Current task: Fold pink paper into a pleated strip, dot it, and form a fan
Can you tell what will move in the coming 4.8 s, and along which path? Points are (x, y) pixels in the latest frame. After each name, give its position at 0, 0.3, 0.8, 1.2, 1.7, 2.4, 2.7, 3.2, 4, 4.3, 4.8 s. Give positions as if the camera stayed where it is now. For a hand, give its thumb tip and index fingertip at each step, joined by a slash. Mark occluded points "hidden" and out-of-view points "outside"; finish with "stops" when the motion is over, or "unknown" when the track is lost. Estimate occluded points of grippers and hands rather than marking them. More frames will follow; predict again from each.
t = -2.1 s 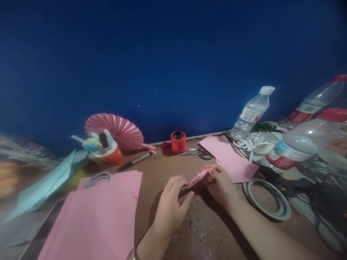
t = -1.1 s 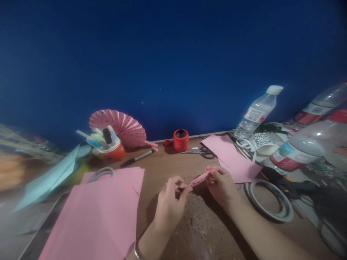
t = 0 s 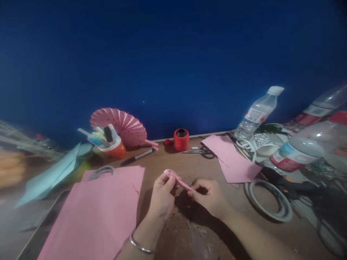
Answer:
pleated pink paper with dots: (181, 182) (179, 181) (177, 184) (175, 186) (181, 174) (194, 180) (196, 174) (192, 177) (194, 178) (196, 176) (198, 175)
left hand: (174, 174)/(176, 180) (170, 173)/(175, 175) (164, 171)/(169, 172) (163, 171)/(167, 170) (186, 180)/(188, 183) (191, 183)/(194, 183) (192, 190)/(190, 175) (186, 184)/(187, 181) (189, 186)/(191, 182) (186, 185)/(191, 179) (186, 184)/(188, 183)
right hand: (189, 193)/(193, 199) (191, 193)/(194, 202) (191, 195)/(193, 205) (190, 197)/(193, 207) (190, 193)/(189, 197) (199, 170)/(196, 169) (206, 166)/(204, 165) (202, 171)/(200, 167) (205, 169)/(201, 171) (208, 167)/(202, 169) (211, 166)/(203, 169)

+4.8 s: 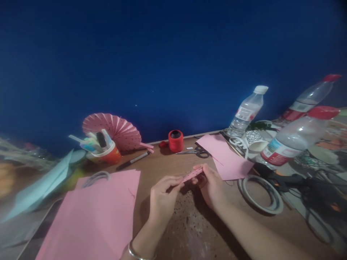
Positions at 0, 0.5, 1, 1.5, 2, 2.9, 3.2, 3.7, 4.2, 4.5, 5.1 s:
pleated pink paper with dots: (192, 175) (192, 176) (189, 174) (190, 174) (190, 173) (192, 174) (192, 174) (192, 174) (189, 181) (186, 204) (184, 198)
left hand: (181, 185)/(183, 184) (186, 185)/(184, 190) (182, 182)/(180, 188) (183, 182)/(181, 189) (182, 181)/(181, 188) (182, 184)/(183, 190) (183, 185)/(185, 190) (182, 185)/(185, 191) (183, 192)/(183, 189) (189, 187)/(190, 182) (188, 182)/(190, 194)
right hand: (205, 165)/(197, 169) (202, 167)/(194, 170) (198, 167)/(195, 163) (200, 166)/(196, 164) (198, 167)/(195, 164) (199, 168)/(196, 165) (199, 167)/(196, 165) (200, 167)/(195, 166) (197, 169)/(192, 170) (188, 179)/(182, 180) (187, 180)/(181, 178)

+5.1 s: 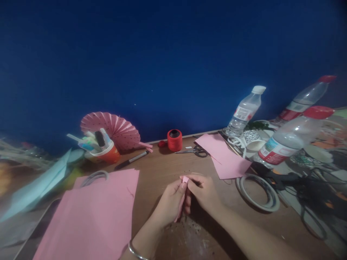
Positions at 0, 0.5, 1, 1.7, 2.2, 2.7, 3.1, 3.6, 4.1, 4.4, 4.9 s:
pleated pink paper with dots: (182, 196) (181, 195) (177, 211) (179, 211) (178, 178) (178, 179) (182, 173) (186, 178) stops
left hand: (186, 181)/(189, 193) (182, 183)/(183, 195) (184, 187)/(182, 203) (184, 184)/(189, 201) (178, 185)/(178, 174) (183, 191)/(175, 168) (172, 178)/(171, 170) (174, 180)/(175, 177) (178, 185)/(181, 183) (176, 182)/(177, 187) (175, 183)/(175, 189)
right hand: (186, 179)/(180, 177) (186, 187)/(180, 179) (189, 189)/(185, 185) (188, 187)/(186, 185) (192, 172)/(193, 166) (190, 175)/(191, 173) (190, 176)/(191, 169) (186, 183)/(186, 176) (186, 185)/(185, 183) (188, 180)/(187, 177) (189, 179)/(190, 178)

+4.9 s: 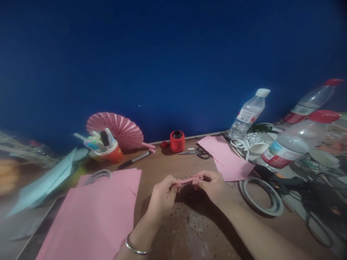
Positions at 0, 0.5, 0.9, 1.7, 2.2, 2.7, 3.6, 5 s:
left hand: (177, 184)/(178, 190) (176, 183)/(177, 188) (180, 187)/(181, 193) (183, 186)/(185, 186) (184, 181)/(181, 178) (180, 183)/(185, 180) (180, 180)/(182, 183) (191, 187)/(191, 193)
right hand: (192, 180)/(192, 179) (195, 175)/(195, 177) (199, 174)/(198, 178) (192, 174)/(193, 166) (189, 178)/(185, 174) (192, 182)/(188, 181) (199, 173)/(197, 173) (189, 177)/(192, 179)

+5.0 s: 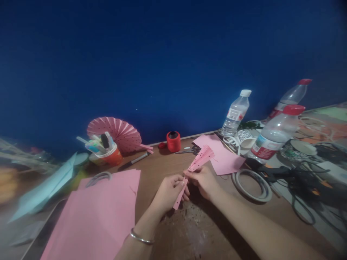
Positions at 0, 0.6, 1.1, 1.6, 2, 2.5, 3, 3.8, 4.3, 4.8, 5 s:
pleated pink paper with dots: (190, 173) (183, 182) (181, 181) (184, 181) (183, 179) (176, 201) (172, 205) (184, 163) (174, 163) stops
left hand: (187, 181)/(188, 187) (188, 180)/(189, 188) (184, 177)/(186, 187) (186, 178)/(191, 186) (185, 175)/(189, 187) (188, 179)/(192, 185) (183, 190)/(189, 174) (187, 186)/(171, 161) (166, 167)/(163, 165) stops
right hand: (185, 172)/(188, 174) (184, 173)/(187, 178) (190, 168)/(188, 170) (188, 169)/(187, 175) (185, 176)/(185, 183) (187, 183)/(178, 183) (185, 184)/(179, 182) (199, 160)/(197, 158) (191, 171)/(189, 169) stops

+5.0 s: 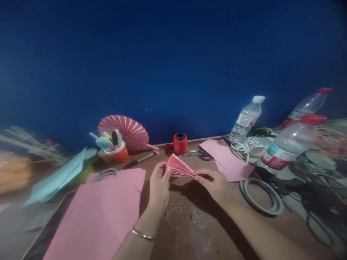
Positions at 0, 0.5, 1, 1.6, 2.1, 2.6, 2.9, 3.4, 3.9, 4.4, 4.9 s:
pleated pink paper with dots: (179, 168) (179, 168) (179, 168) (180, 168) (180, 167) (186, 183) (192, 178) (193, 178) (192, 181) (192, 183) (192, 183)
left hand: (172, 167)/(170, 165) (171, 167)/(168, 165) (170, 167)/(168, 165) (171, 167)/(169, 167) (172, 167)/(170, 168) (188, 185)/(186, 178) (183, 184)/(188, 179) (186, 182)/(187, 187) (185, 184)/(187, 188) stops
right hand: (197, 177)/(195, 174) (197, 178)/(194, 175) (196, 178)/(195, 176) (198, 178)/(195, 177) (199, 178)/(197, 179) (199, 177)/(197, 180) (198, 175)/(197, 175) (192, 181)/(191, 180) (193, 180)/(194, 183) (193, 183)/(195, 184) (196, 185)/(201, 186)

